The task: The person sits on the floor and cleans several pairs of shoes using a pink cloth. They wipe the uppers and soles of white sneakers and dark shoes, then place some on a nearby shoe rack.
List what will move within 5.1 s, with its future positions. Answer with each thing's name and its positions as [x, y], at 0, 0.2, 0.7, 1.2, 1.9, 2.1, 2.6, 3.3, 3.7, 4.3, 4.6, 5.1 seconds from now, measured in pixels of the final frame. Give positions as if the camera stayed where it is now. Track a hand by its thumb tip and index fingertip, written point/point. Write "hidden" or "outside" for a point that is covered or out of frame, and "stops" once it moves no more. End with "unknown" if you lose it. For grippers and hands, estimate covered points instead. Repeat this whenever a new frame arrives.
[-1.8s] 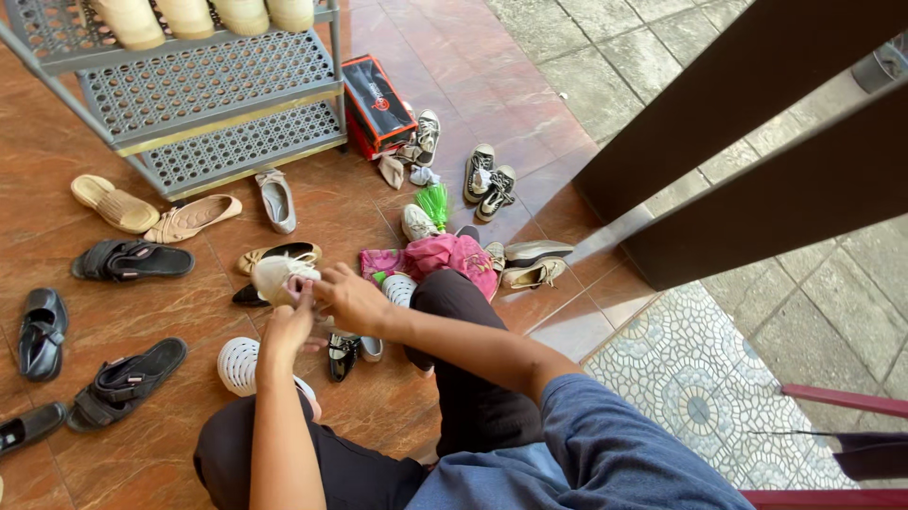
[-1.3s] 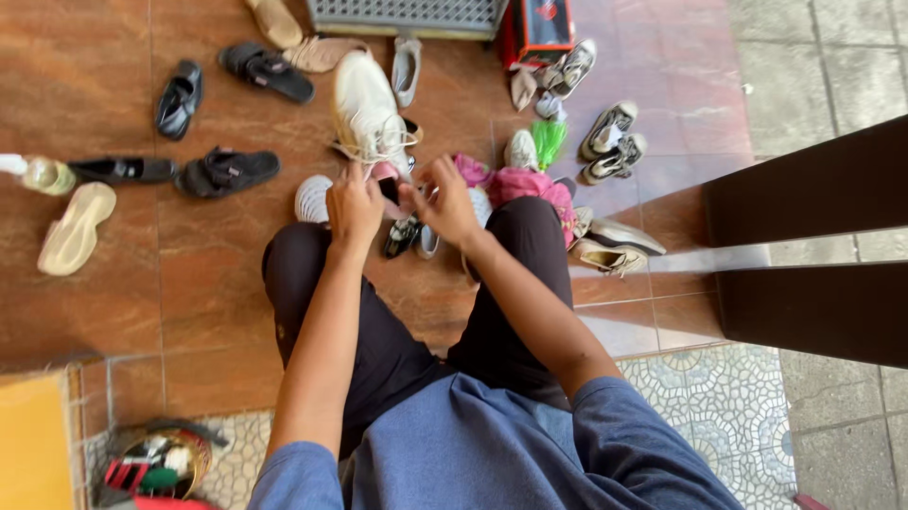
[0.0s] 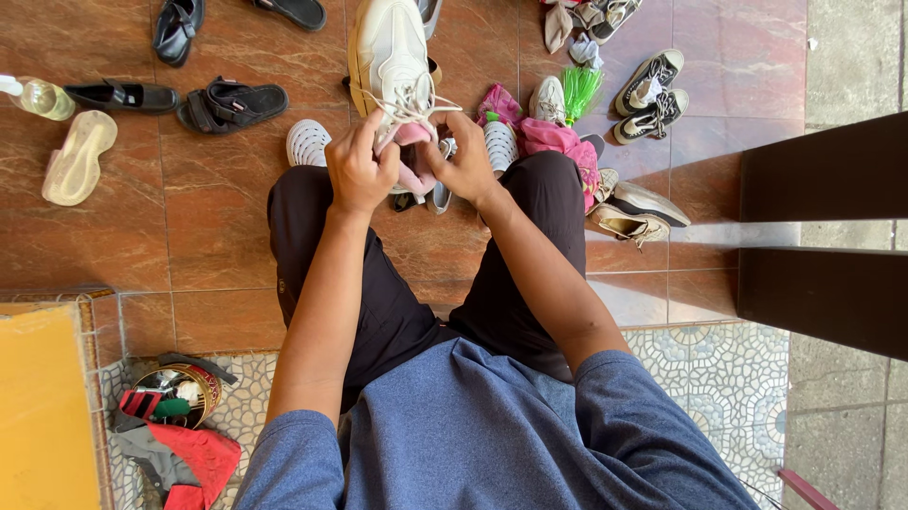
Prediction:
white sneaker with pink lining and teal heel: [393, 78] [401, 77] [427, 93] [408, 81] [394, 78] [395, 82] [392, 82] [430, 64] [381, 97] [361, 110] [366, 120] [365, 122]
left hand: [384, 135]/[384, 108] [390, 139]/[389, 115] [411, 154]/[414, 133] [391, 140]/[390, 115] [376, 130]/[371, 99] [378, 129]/[364, 105] [386, 135]/[372, 116] [397, 151]/[362, 80] [372, 166]/[400, 119] [427, 170]/[414, 127] [433, 167]/[415, 110] [434, 159]/[415, 98]
right hand: [425, 141]/[431, 121] [414, 149]/[435, 120] [422, 135]/[442, 130] [444, 132]/[444, 112] [537, 77]/[524, 91] [527, 78]/[516, 96] [423, 146]/[435, 127] [468, 128]/[476, 126] [470, 140]/[475, 137] [452, 120]/[465, 99] [459, 130]/[471, 121] [471, 131]/[475, 119]

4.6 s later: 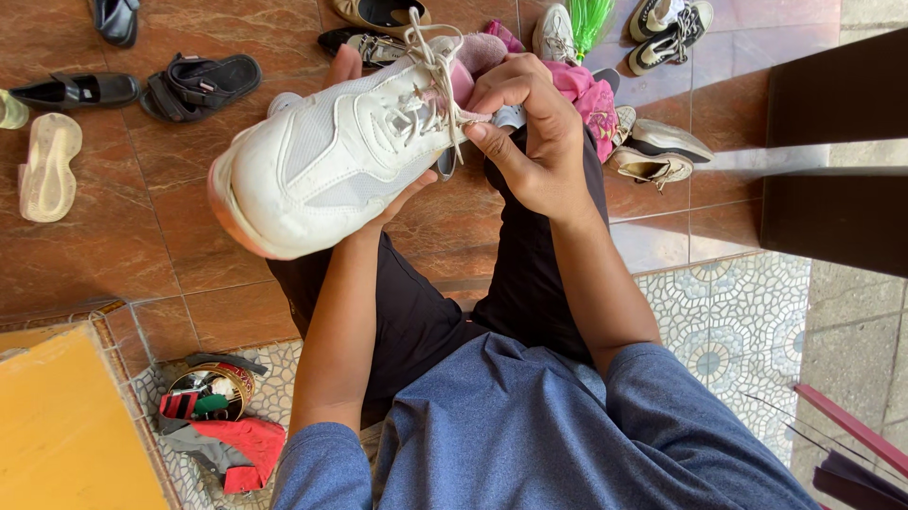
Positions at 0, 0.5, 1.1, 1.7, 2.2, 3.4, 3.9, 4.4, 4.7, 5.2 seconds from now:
white sneaker with pink lining and teal heel: [355, 144] [354, 151] [398, 150] [359, 107] [381, 79] outside outside outside stops
left hand: [433, 162]/[407, 94] [434, 153]/[405, 80] [412, 189]/[379, 116] [399, 169]/[384, 112] [388, 114]/[378, 78] outside outside outside outside outside
right hand: [464, 128]/[479, 117] [480, 130]/[485, 117] [497, 108]/[497, 115] [526, 91]/[521, 71] [458, 152]/[487, 106] outside outside unknown

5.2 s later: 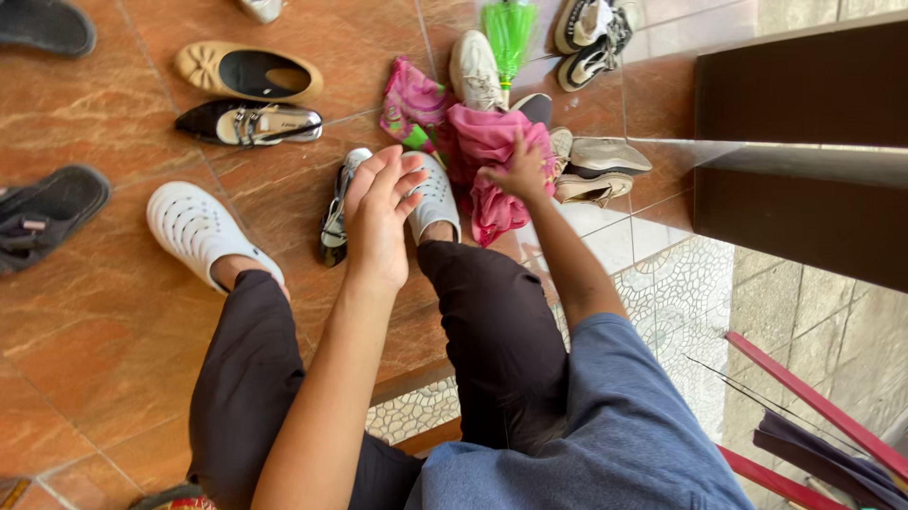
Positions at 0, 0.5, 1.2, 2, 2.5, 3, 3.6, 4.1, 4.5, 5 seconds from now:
white sneaker with pink lining and teal heel: [477, 74] [477, 74] [300, 53] [34, 175] [335, 236] [417, 249] [355, 254] [333, 256] [312, 261] [381, 224]
pink patterned cloth: [490, 159] [504, 145] hidden outside outside outside outside outside outside outside
left hand: [390, 159]/[399, 150] [407, 160]/[414, 154] [472, 263]/[378, 197] [193, 462]/[149, 429] [280, 493]/[259, 460] outside/[327, 357] [360, 404]/[314, 357] [339, 377]/[300, 352] [314, 382]/[268, 347] [363, 403]/[361, 385]
right hand: [482, 169]/[522, 127] [486, 162]/[491, 142] [478, 277]/[499, 270] [560, 500]/[637, 494] [560, 481]/[553, 382] [475, 354]/[485, 283] [571, 277]/[538, 244] [564, 319]/[560, 279] [458, 367]/[448, 336] [502, 346]/[526, 321]

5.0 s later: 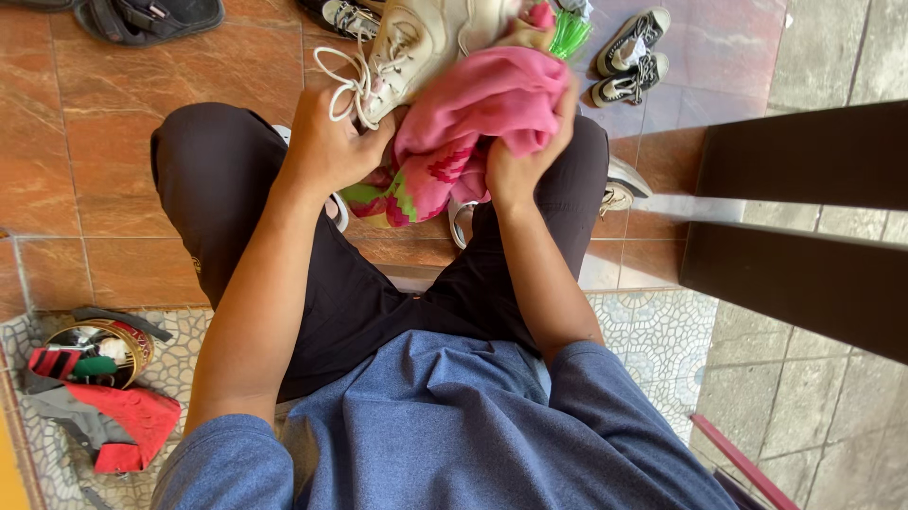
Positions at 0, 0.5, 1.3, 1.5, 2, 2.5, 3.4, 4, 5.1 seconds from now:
white sneaker with pink lining and teal heel: [433, 42] [489, 44] [488, 67] [529, 72] [476, 96] [447, 68] [442, 54] [443, 68] [444, 73]
pink patterned cloth: [471, 125] [509, 116] [512, 149] [555, 147] [534, 159] [580, 106] [508, 115] [517, 148] [499, 137]
left hand: [387, 111]/[392, 91] [425, 117]/[425, 83] [475, 131]/[492, 108] [466, 149]/[468, 105] [407, 114]/[411, 62] [408, 119]/[378, 59] [423, 145]/[352, 58] [364, 137]/[337, 46] [328, 76]/[353, 45]
right hand: [504, 95]/[528, 68] [532, 88]/[566, 71] [549, 96]/[515, 78] [592, 94]/[565, 71] [541, 94]/[524, 74] [568, 119]/[569, 98] [477, 130]/[505, 78] [545, 89]/[525, 61] [512, 80]/[488, 50]

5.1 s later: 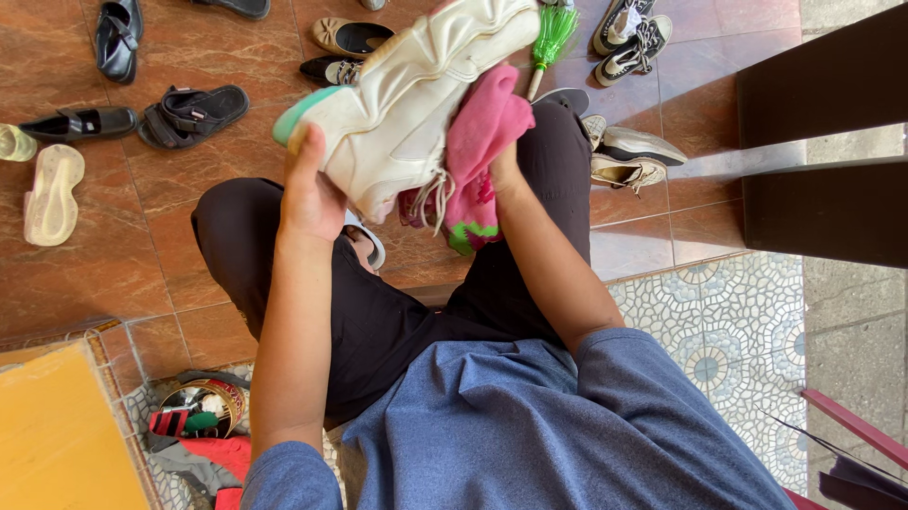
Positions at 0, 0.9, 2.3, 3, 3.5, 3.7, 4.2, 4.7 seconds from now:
white sneaker with pink lining and teal heel: [404, 106] [368, 123] [433, 86] [401, 117] [290, 88] [303, 87] [350, 176] [344, 167]
pink patterned cloth: [480, 149] [462, 105] [501, 136] [497, 113] [516, 127] [448, 134] [450, 180] [469, 152]
left hand: [303, 133]/[328, 104] [334, 148]/[328, 121] [355, 164]/[352, 108] [387, 188]/[403, 148] [324, 151]/[333, 105] [371, 143]/[353, 104] [390, 160]/[353, 110] [400, 152]/[352, 111]
right hand: [474, 96]/[452, 76] [402, 153]/[412, 106] [505, 80]/[479, 52] [498, 57]/[481, 50] [505, 129]/[518, 108] [406, 185]/[425, 153] [420, 176]/[428, 158] [475, 135]/[454, 115]

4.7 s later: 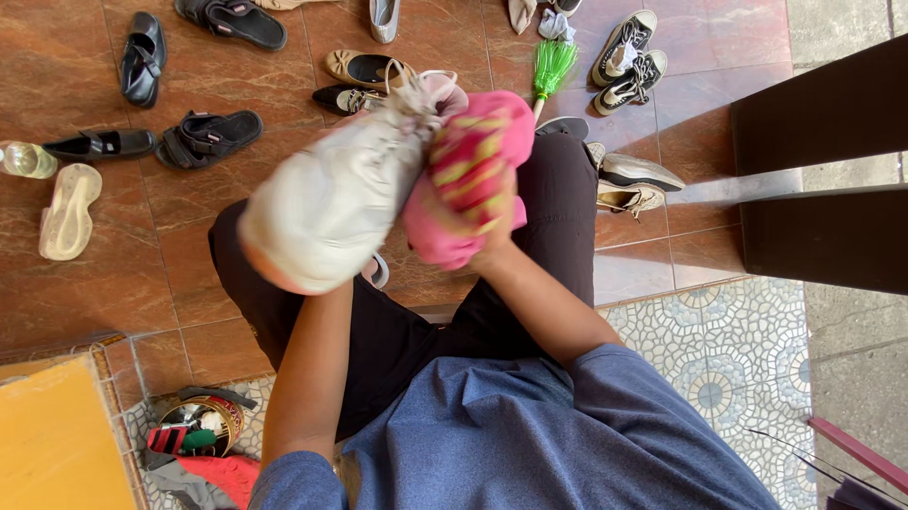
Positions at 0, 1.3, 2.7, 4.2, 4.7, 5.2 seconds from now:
white sneaker with pink lining and teal heel: [348, 187] [336, 165] [326, 135] [248, 141] [309, 107] [323, 118]
pink patterned cloth: [468, 173] [446, 183] [484, 138] [425, 189] [452, 201] [450, 210]
left hand: [401, 173]/[356, 135] [386, 182]/[370, 143] [333, 175]/[352, 134] [278, 180]/[299, 137] [350, 165]/[332, 126] [331, 178]/[335, 133]
right hand: [474, 157]/[455, 138] [418, 203]/[422, 166] [472, 161]/[479, 129] [443, 160]/[424, 144] [476, 143]/[441, 136] [462, 159]/[434, 153]

